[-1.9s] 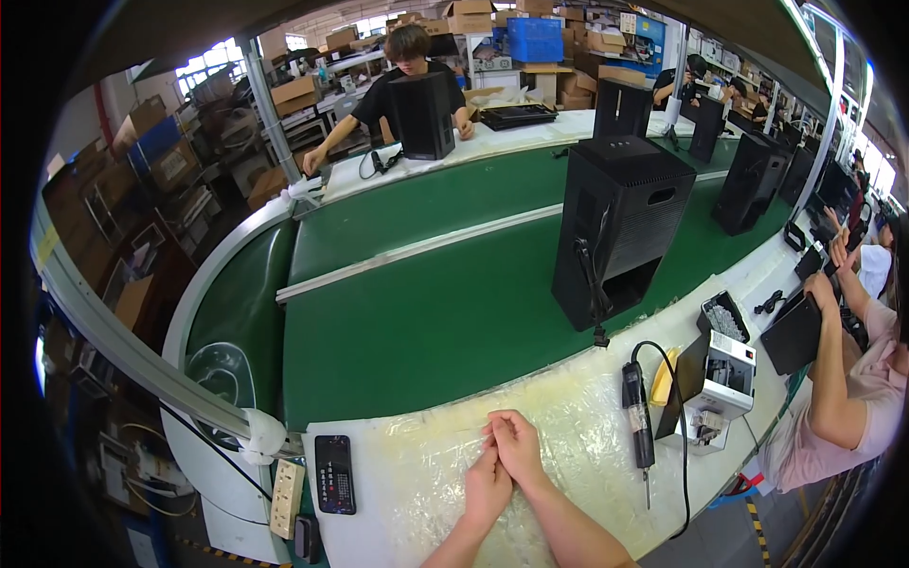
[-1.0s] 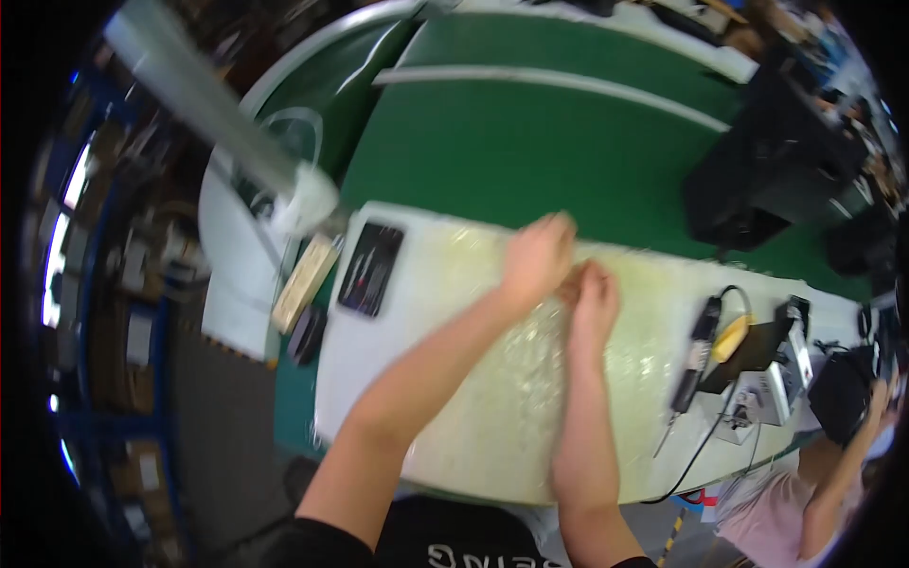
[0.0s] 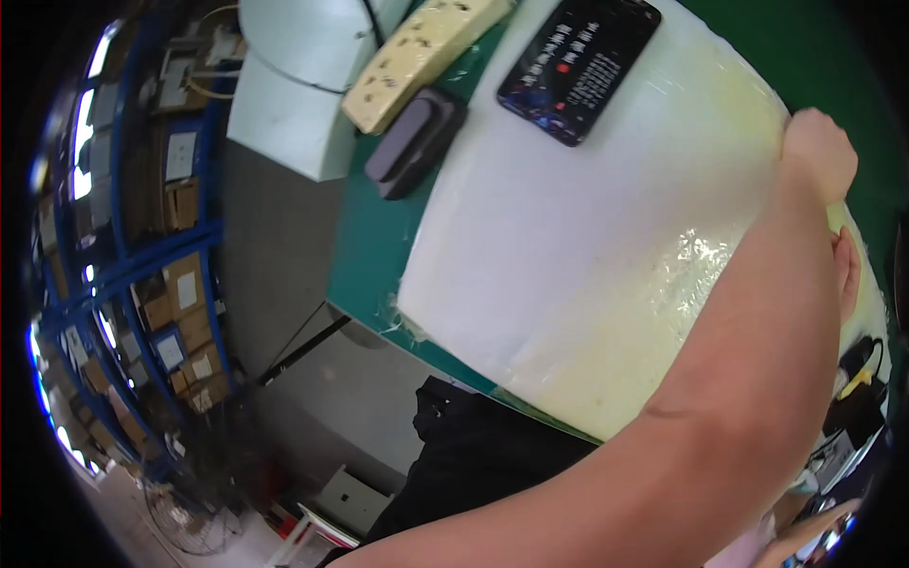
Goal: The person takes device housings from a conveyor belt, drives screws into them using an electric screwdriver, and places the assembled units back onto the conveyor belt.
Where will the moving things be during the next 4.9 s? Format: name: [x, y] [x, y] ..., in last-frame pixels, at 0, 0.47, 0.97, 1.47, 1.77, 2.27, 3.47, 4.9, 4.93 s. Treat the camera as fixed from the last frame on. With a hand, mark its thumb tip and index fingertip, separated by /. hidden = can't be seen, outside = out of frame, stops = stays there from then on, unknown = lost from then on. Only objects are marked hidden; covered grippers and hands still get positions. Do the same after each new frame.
left hand: [836, 181]/[828, 177] [817, 169]/[813, 164] [711, 127]/[704, 126] [702, 147]/[694, 144] [848, 195]/[841, 194] [820, 144]/[805, 131] [801, 127]/[790, 115] [832, 136]/[834, 130] [831, 134]/[833, 129]
right hand: [883, 317]/[880, 317] [781, 390]/[784, 399] [880, 196]/[879, 200] [824, 142]/[822, 155] [845, 231]/[842, 219] [819, 217]/[816, 212] [822, 130]/[817, 128] [838, 135]/[835, 137] [842, 136]/[838, 138]

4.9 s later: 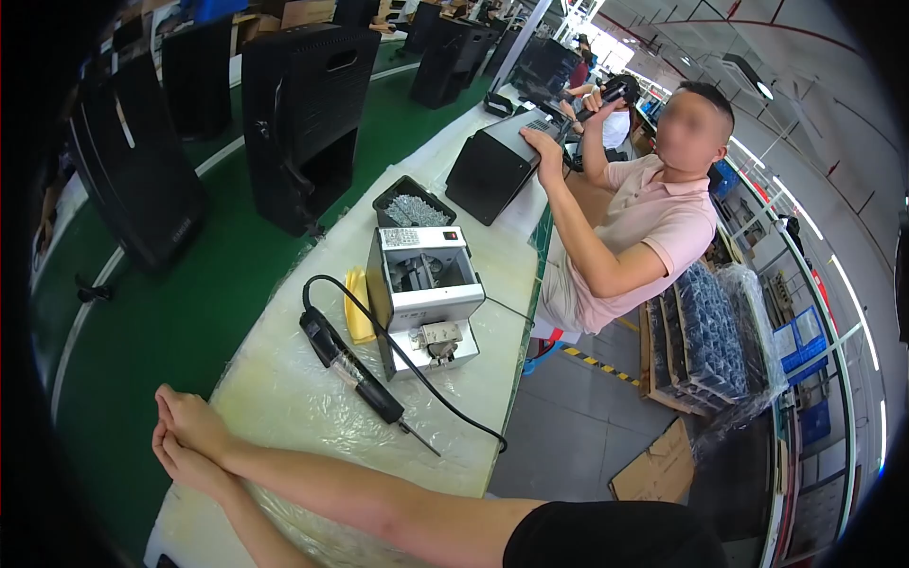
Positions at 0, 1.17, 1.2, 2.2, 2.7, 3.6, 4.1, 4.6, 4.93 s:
black device housing with power cord: [139, 163] [139, 163] [139, 163] [134, 245] [195, 302] [268, 561] outside [325, 546] [313, 543]
black corded electric screwdriver: [349, 369] [349, 369] [349, 369] [349, 369] [349, 369] [335, 357] [551, 299] [507, 287] [574, 207]
left hand: [164, 437]/[162, 421] [137, 312]/[130, 287] [133, 272]/[127, 242] [74, 321]/[55, 293] [97, 330]/[123, 365] unknown
right hand: [164, 403]/[168, 404] [191, 409]/[187, 408] [190, 413]/[186, 410] [197, 365]/[185, 374] [187, 366]/[164, 357] [335, 365]/[340, 343] [545, 286]/[556, 253] [501, 288]/[526, 236] [690, 179]/[604, 95]

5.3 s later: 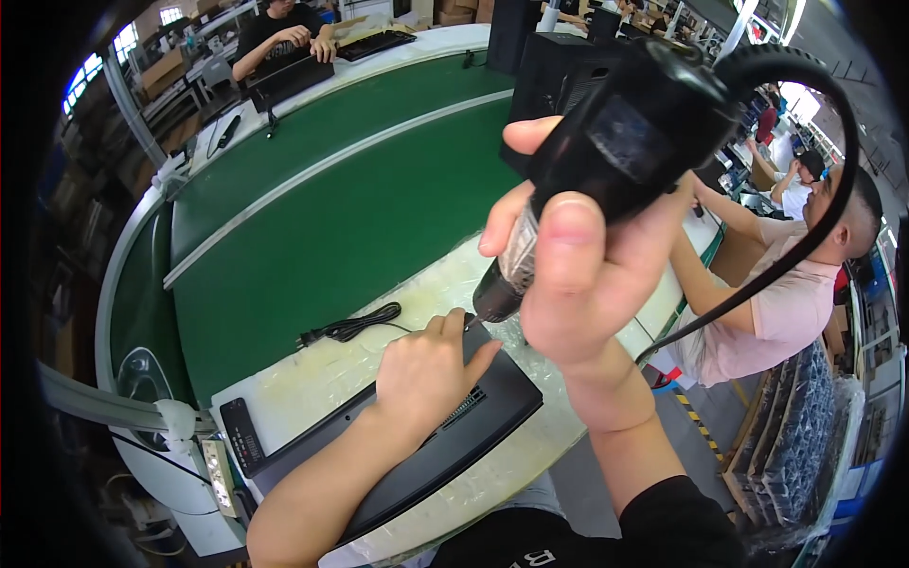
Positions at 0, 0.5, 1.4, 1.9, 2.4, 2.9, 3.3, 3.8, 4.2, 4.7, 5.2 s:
black device housing with power cord: [408, 429] [424, 427] [423, 420] [423, 425] [420, 429] [427, 425] [428, 417] [400, 461] [394, 464] [424, 423] [415, 419]
black corded electric screwdriver: [589, 192] [516, 196] [698, 292] [645, 295] [698, 309] [629, 294] [756, 332] [241, 533] [231, 413] [240, 407] [392, 512]
left hand: [496, 347]/[457, 324] [477, 354]/[452, 351] [390, 396]/[370, 360] [393, 415]/[359, 394] [396, 414]/[361, 397] [378, 407]/[352, 384] [364, 436]/[336, 404] [393, 427]/[356, 415] [392, 433]/[355, 419] [375, 432]/[347, 413] [351, 430]/[329, 410]
right hand: [530, 205]/[624, 99] [419, 262]/[544, 115] [676, 286]/[713, 256] [644, 286]/[681, 258] [699, 302]/[724, 268] [603, 289]/[658, 266] [722, 325]/[773, 266] [273, 543]/[309, 272] [248, 428]/[282, 259] [229, 433]/[230, 291] [297, 459]/[409, 206]

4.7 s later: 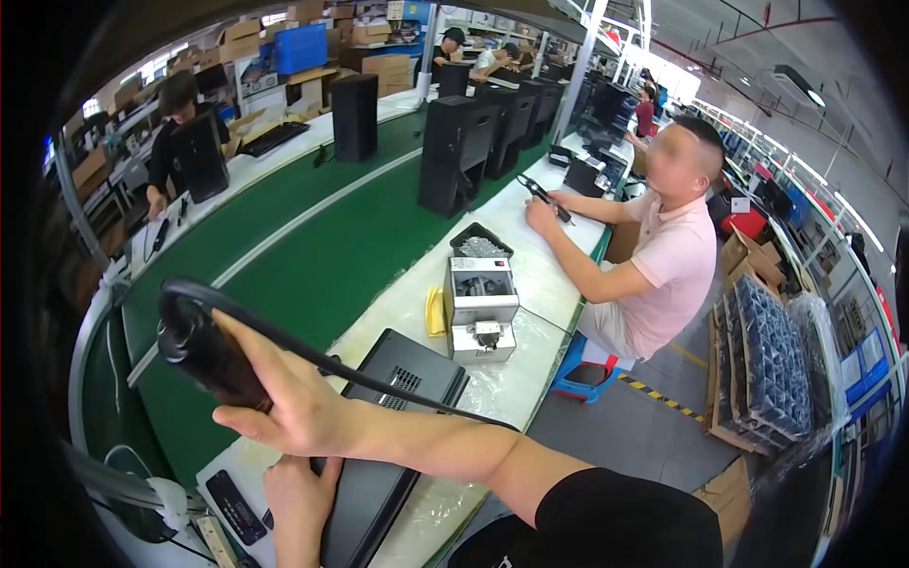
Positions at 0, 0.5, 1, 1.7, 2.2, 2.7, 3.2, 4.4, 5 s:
black device housing with power cord: [376, 440] [368, 439] [365, 425] [361, 412] [359, 410] [335, 438] [340, 435] [306, 455] [352, 450]
black corded electric screwdriver: [234, 369] [300, 319] [634, 202] [585, 267] [513, 288] [519, 85] [284, 96] [532, 284] [539, 245]
left hand: [337, 456]/[311, 448] [317, 457]/[296, 448] [212, 458]/[227, 471] [352, 350]/[314, 312] [357, 353]/[309, 319] [367, 359]/[327, 324] [371, 350]/[331, 330] [200, 445]/[224, 429] [317, 374]/[310, 388]
right hand: [221, 420]/[223, 304] [275, 359]/[315, 221] [662, 187]/[637, 145] [582, 262]/[598, 237] [502, 291]/[530, 256] [603, 12]/[517, 1] outside [528, 278]/[555, 250] [561, 228]/[559, 192]

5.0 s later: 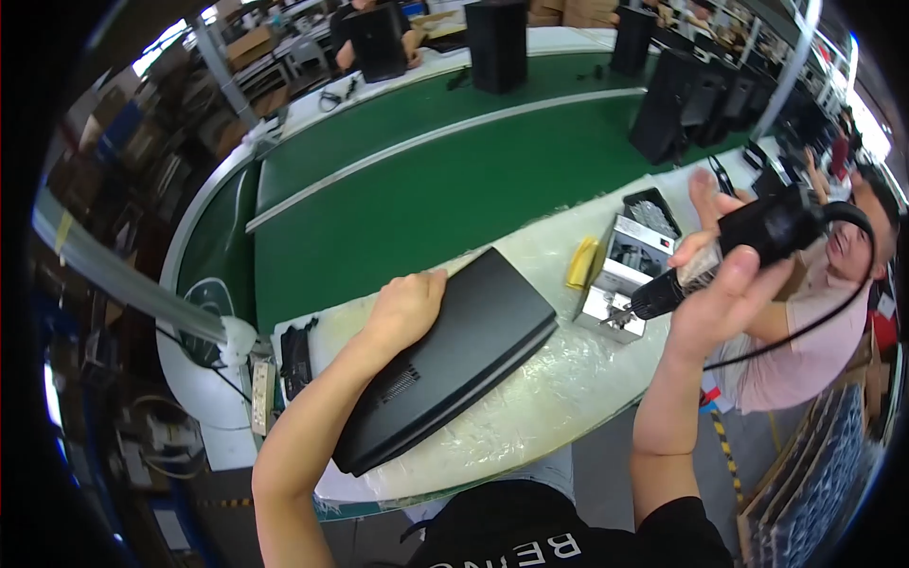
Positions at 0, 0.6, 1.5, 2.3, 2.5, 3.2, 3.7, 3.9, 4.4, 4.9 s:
black device housing with power cord: [440, 362] [424, 378] [452, 361] [450, 346] [472, 334] [449, 376] [476, 336] [490, 331] [480, 327] [475, 333]
black corded electric screwdriver: [724, 256] [371, 208] [304, 246] [675, 274] [673, 280] [292, 319] [275, 309] [263, 304] [271, 286] [685, 287]
left hand: [442, 277]/[430, 288] [433, 348]/[398, 337] [413, 353]/[392, 336] [327, 404]/[333, 385] [365, 398]/[360, 375] [385, 395]/[378, 375] [375, 396]/[364, 367] [372, 392]/[358, 360] [360, 391]/[358, 366] [357, 406]/[357, 377]
right hand: [755, 250]/[765, 205] [349, 232]/[403, 128] [288, 301]/[315, 191] [672, 272]/[715, 249] [669, 279]/[702, 253] [290, 409]/[300, 263] [276, 354]/[288, 245] [267, 355]/[279, 238] [274, 340]/[305, 214] [672, 282]/[720, 262]

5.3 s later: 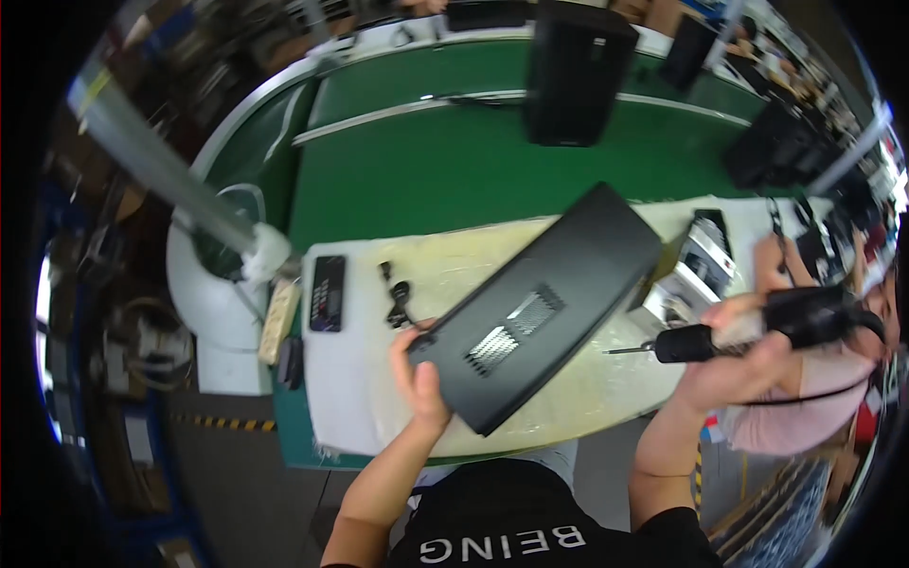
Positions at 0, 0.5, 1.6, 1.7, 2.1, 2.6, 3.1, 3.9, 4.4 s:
black device housing with power cord: [537, 308] [507, 341] [527, 303] [528, 302] [494, 242] [480, 120] [474, 89] [491, 91] [491, 91]
black corded electric screwdriver: [753, 327] [429, 293] [752, 253] [749, 264] [640, 349] [597, 358] [591, 357] [595, 311] [595, 311]
left hand: [427, 363]/[416, 329] [437, 360]/[422, 328] [405, 355]/[427, 332] [400, 351]/[427, 334] [388, 285]/[407, 265] [430, 165]/[456, 148] [438, 56]/[445, 61] [356, 420]/[389, 400] [358, 417]/[381, 402]
right hand: [794, 342]/[775, 275] [391, 429]/[426, 206] [803, 269]/[721, 167] [796, 280]/[743, 188] [644, 340]/[640, 322] [587, 345]/[578, 335] [575, 344]/[577, 327] [466, 323]/[470, 314] [455, 333]/[460, 330]

